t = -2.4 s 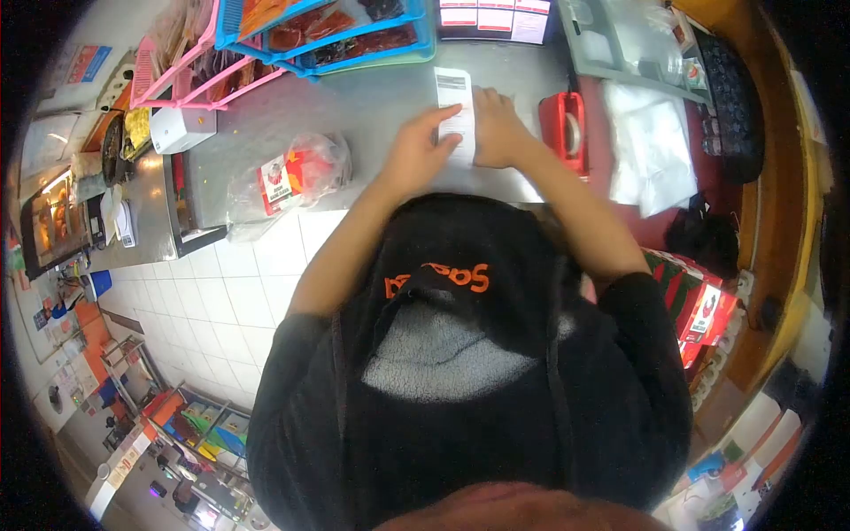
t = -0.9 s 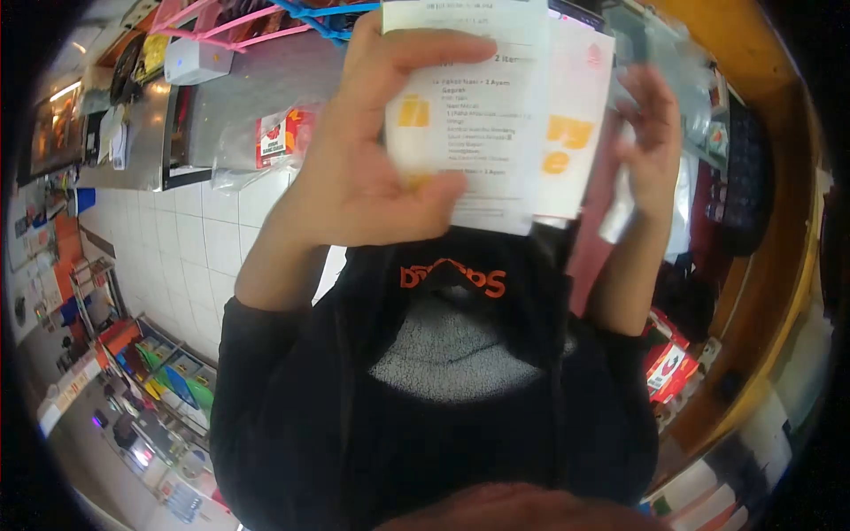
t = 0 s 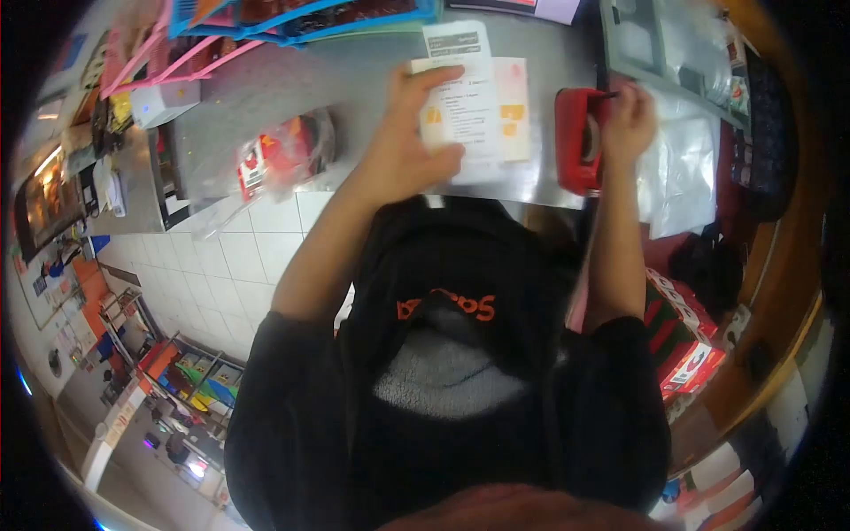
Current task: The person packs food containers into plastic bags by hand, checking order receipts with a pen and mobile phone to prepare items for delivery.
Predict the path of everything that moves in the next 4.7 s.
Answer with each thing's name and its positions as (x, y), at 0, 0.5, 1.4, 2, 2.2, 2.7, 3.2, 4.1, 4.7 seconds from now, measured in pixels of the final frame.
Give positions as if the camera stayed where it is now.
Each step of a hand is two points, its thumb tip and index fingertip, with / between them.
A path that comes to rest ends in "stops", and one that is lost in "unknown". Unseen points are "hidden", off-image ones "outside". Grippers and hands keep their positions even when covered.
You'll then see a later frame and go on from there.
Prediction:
printed order receipt with black header: (465, 104) (465, 114) (466, 112) (465, 105) (466, 106) (467, 108) (480, 104) (467, 112) (460, 121)
white food box with yellow print: (475, 113) (467, 112) (471, 113) (467, 111) (468, 113) (471, 113) (466, 101) (471, 115) (453, 113)
black pen: (607, 94) (500, 105) (499, 112) (481, 111) (486, 114) (503, 125) hidden hidden hidden
left hand: (451, 151)/(457, 77) (452, 131)/(457, 89) (449, 121)/(455, 84) (457, 119)/(460, 82) (451, 119)/(458, 83) (459, 121)/(464, 84) (454, 123)/(467, 109) (455, 128)/(465, 95) (457, 137)/(460, 89)
right hand: (625, 89)/(624, 86) (493, 105)/(496, 96) (491, 110)/(500, 107) (462, 111)/(470, 108) (469, 116)/(479, 113) (487, 123)/(497, 124) (610, 121)/(617, 116) (585, 208)/(585, 213) (452, 109)/(463, 106)

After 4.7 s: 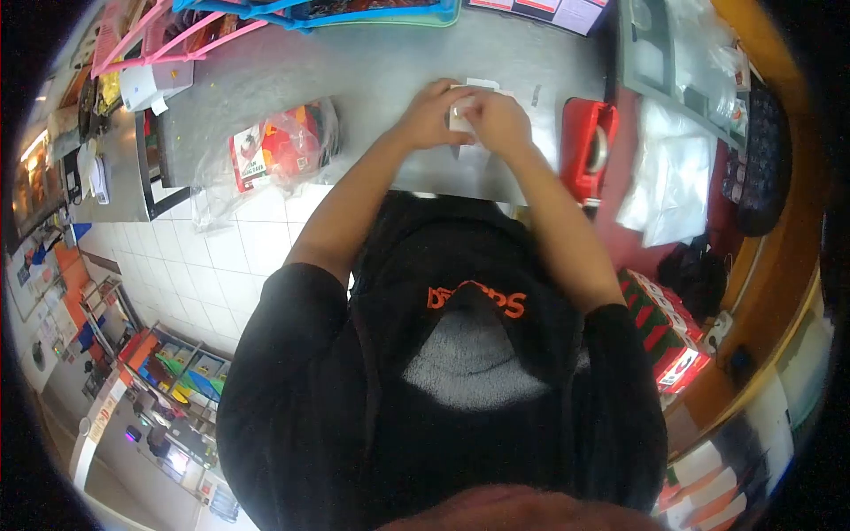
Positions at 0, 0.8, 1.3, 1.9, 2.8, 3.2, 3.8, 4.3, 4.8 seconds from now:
printed order receipt with black header: (473, 122) (411, 132) (325, 154) hidden hidden hidden hidden (270, 158) (273, 164)
white food box with yellow print: (466, 114) (463, 116) (281, 159) (261, 145) hidden hidden hidden (269, 158) (274, 163)
red and green food box: (279, 147) (279, 147) (279, 147) (279, 147) hidden hidden hidden (285, 151) (306, 157)
clear plastic bag: (266, 158) (266, 158) (262, 169) (233, 172) (241, 171) (263, 171) (263, 171) (289, 151) (302, 150)
left hand: (468, 138)/(475, 90) (467, 151)/(440, 105) (200, 215)/(187, 218) (138, 209)/(147, 203) (171, 155)/(171, 150) (192, 206)/(188, 200) (198, 171)/(190, 176) (218, 114)/(203, 134) (230, 147)/(224, 142)
right hand: (467, 110)/(476, 107) (465, 140)/(456, 78) (230, 198)/(212, 166) (248, 191)/(214, 131) (186, 250)/(170, 247) (182, 166)/(179, 174) (213, 209)/(206, 195) (276, 227)/(278, 222) (231, 111)/(228, 117)

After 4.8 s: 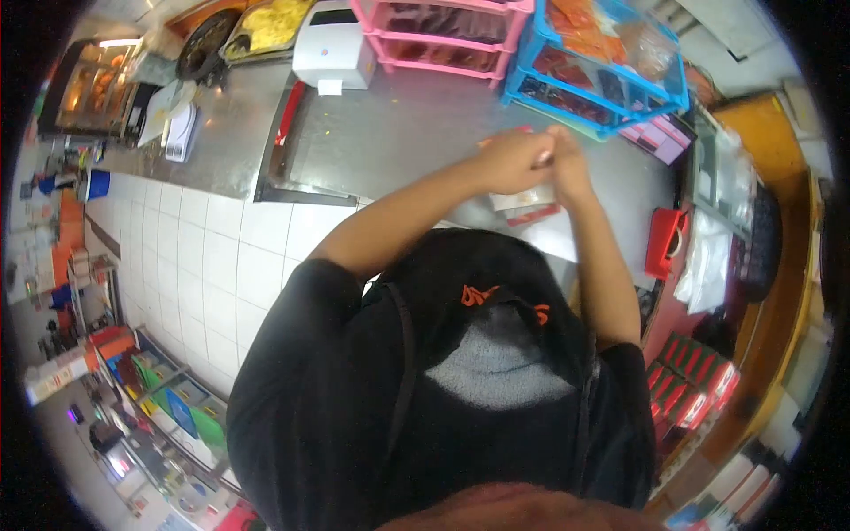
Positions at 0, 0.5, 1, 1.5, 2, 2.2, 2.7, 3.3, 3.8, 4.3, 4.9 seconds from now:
printed order receipt with black header: (523, 196) (580, 295) (616, 380) (635, 440) (628, 487) (624, 477) stops
white food box with yellow print: (523, 196) (503, 211) (587, 342) (634, 441) (626, 487) (622, 477) stops
red and green food box: (525, 203) (495, 218) (525, 196) (627, 425) (617, 477) (609, 470) stops
clear plastic bag: (525, 196) (502, 214) (525, 203) (628, 431) (620, 479) (614, 472) stops
left hand: (546, 166)/(537, 159) (543, 175)/(537, 171) (564, 193)/(550, 198) (665, 429)/(656, 422) (628, 496)/(633, 493) (622, 490)/(627, 488) stops
right hand: (542, 140)/(543, 143) (530, 195)/(530, 187) (562, 216)/(559, 217) (605, 496)/(611, 497) (619, 506)/(624, 506) (597, 503)/(605, 503) (559, 511)/(565, 513) (560, 508)/(567, 508) (542, 516)/(540, 520) (554, 504)/(568, 508) (634, 503)/(636, 508)

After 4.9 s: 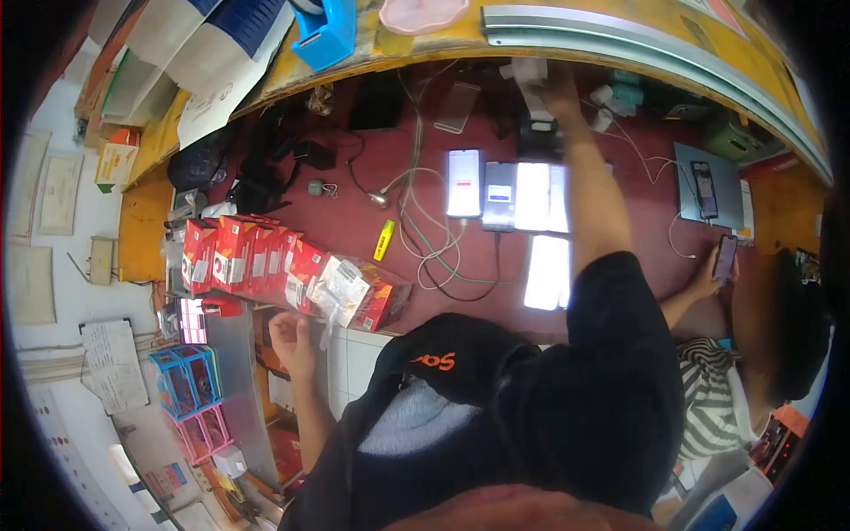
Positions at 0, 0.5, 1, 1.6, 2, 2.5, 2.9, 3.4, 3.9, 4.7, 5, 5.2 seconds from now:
curled white order receipt: (534, 96) (551, 171) (555, 199) (473, 343) (423, 365) (441, 384) (427, 356) (349, 355) (333, 326) (415, 161) (431, 157) (400, 245)
curled white receipt copy: hidden hidden hidden hidden hidden hidden hidden (476, 255) (498, 252) (556, 344) (621, 236) (641, 107)
left hand: (302, 320)/(292, 316) (303, 320)/(295, 316) (303, 334)/(297, 332) (448, 368)/(450, 353) (426, 355)/(421, 347) (430, 375)/(417, 368) (376, 362)/(370, 361) (341, 358)/(346, 354) (324, 330)/(327, 316) (466, 181)/(424, 149) (437, 163)/(421, 141) (374, 266)/(385, 199)
right hand: (529, 80)/(548, 56) (574, 220)/(600, 177) (578, 258)/(579, 242) (513, 323)/(539, 286) (467, 365)/(458, 348) (439, 366)/(443, 361) (504, 346)/(496, 316) (496, 226)/(509, 196) (494, 223)/(497, 193) (572, 345)/(598, 322) (664, 221)/(677, 201) (689, 92)/(688, 65)

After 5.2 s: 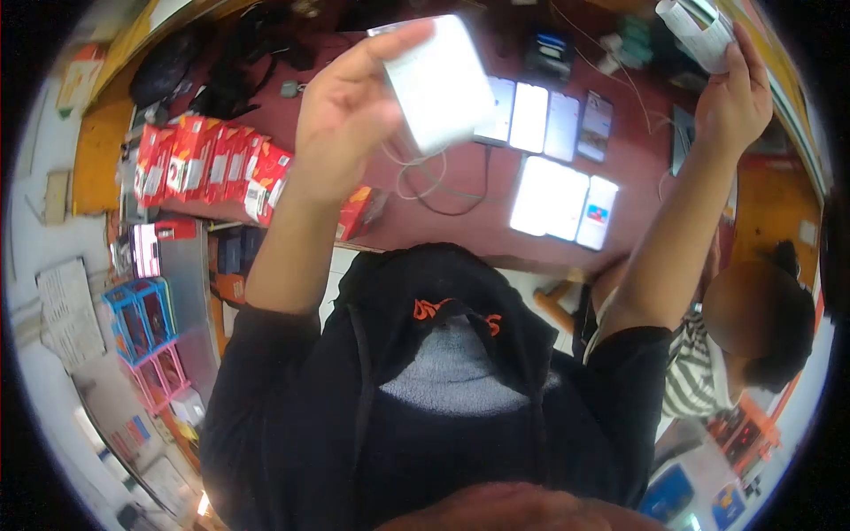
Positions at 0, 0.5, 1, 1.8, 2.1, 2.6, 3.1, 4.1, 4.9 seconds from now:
printed order receipt with black header: (311, 181) (311, 181) (311, 181) (311, 181) (311, 181) (305, 184) (242, 239) (143, 300) (178, 260)
white food box with yellow print: (308, 188) (308, 188) (308, 188) (308, 188) (308, 188) (299, 187) (234, 242) (134, 303) (169, 274)
red and green food box: (356, 212) (356, 212) (356, 212) (356, 212) (356, 212) (323, 184) (282, 227) (198, 199) (186, 222)
clear plastic bag: (363, 212) (363, 212) (363, 212) (363, 212) (363, 212) (339, 188) (317, 236) (226, 240) (218, 218)
curled white order receipt: (438, 82) (193, 352) (172, 356) (109, 296) (109, 261) (249, 243) hidden hidden hidden
curled white receipt copy: (697, 32) (637, 3) outside outside stops
left hand: (400, 101)/(424, 29) (164, 454)/(234, 183) (156, 439)/(189, 214) (102, 343)/(108, 216) (104, 306)/(115, 218) (250, 257)/(255, 237) (312, 279)/(326, 250) (258, 335)/(267, 315) (278, 254)/(286, 231)
right hand: (732, 43)/(733, 25) outside outside (636, 9)/outside (622, 15)/outside (301, 217)/(300, 194) (222, 284)/(250, 279) (136, 386)/(157, 367) (187, 336)/(183, 320)

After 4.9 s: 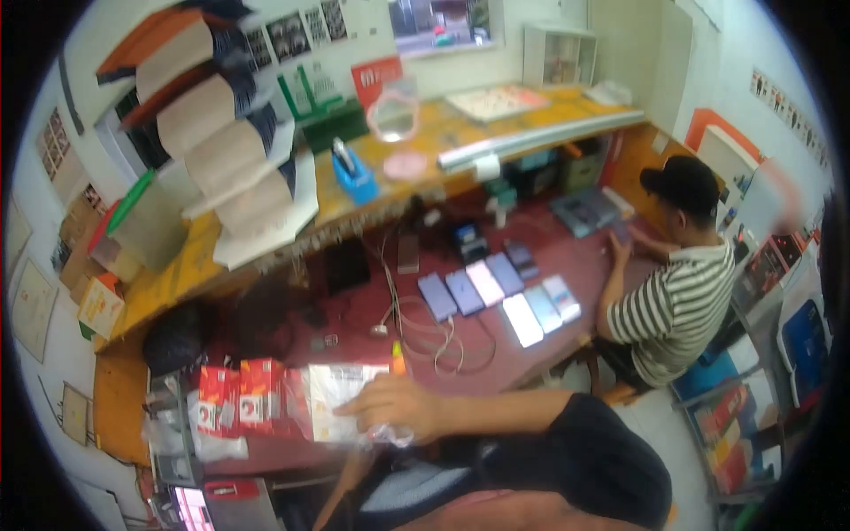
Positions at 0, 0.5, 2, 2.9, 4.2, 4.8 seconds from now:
printed order receipt with black header: (345, 394) (472, 259) hidden hidden hidden hidden
white food box with yellow print: (343, 401) (475, 261) hidden hidden hidden hidden
red and green food box: (316, 402) (458, 269) hidden hidden hidden hidden
clear plastic bag: (337, 404) (471, 267) hidden hidden hidden hidden
curled white order receipt: hidden hidden (310, 435) (319, 475) (308, 474) (309, 474)
left hand: (374, 457)/(372, 439) (418, 418)/(411, 406) (330, 458)/(307, 440) (214, 506)/(202, 502) (212, 503)/(192, 502) (209, 502)/(192, 501)
right hand: (375, 437)/(367, 427) (443, 317)/(434, 336) (313, 440)/(311, 437) (319, 479)/(321, 474) (309, 477)/(310, 474) (309, 477)/(311, 474)

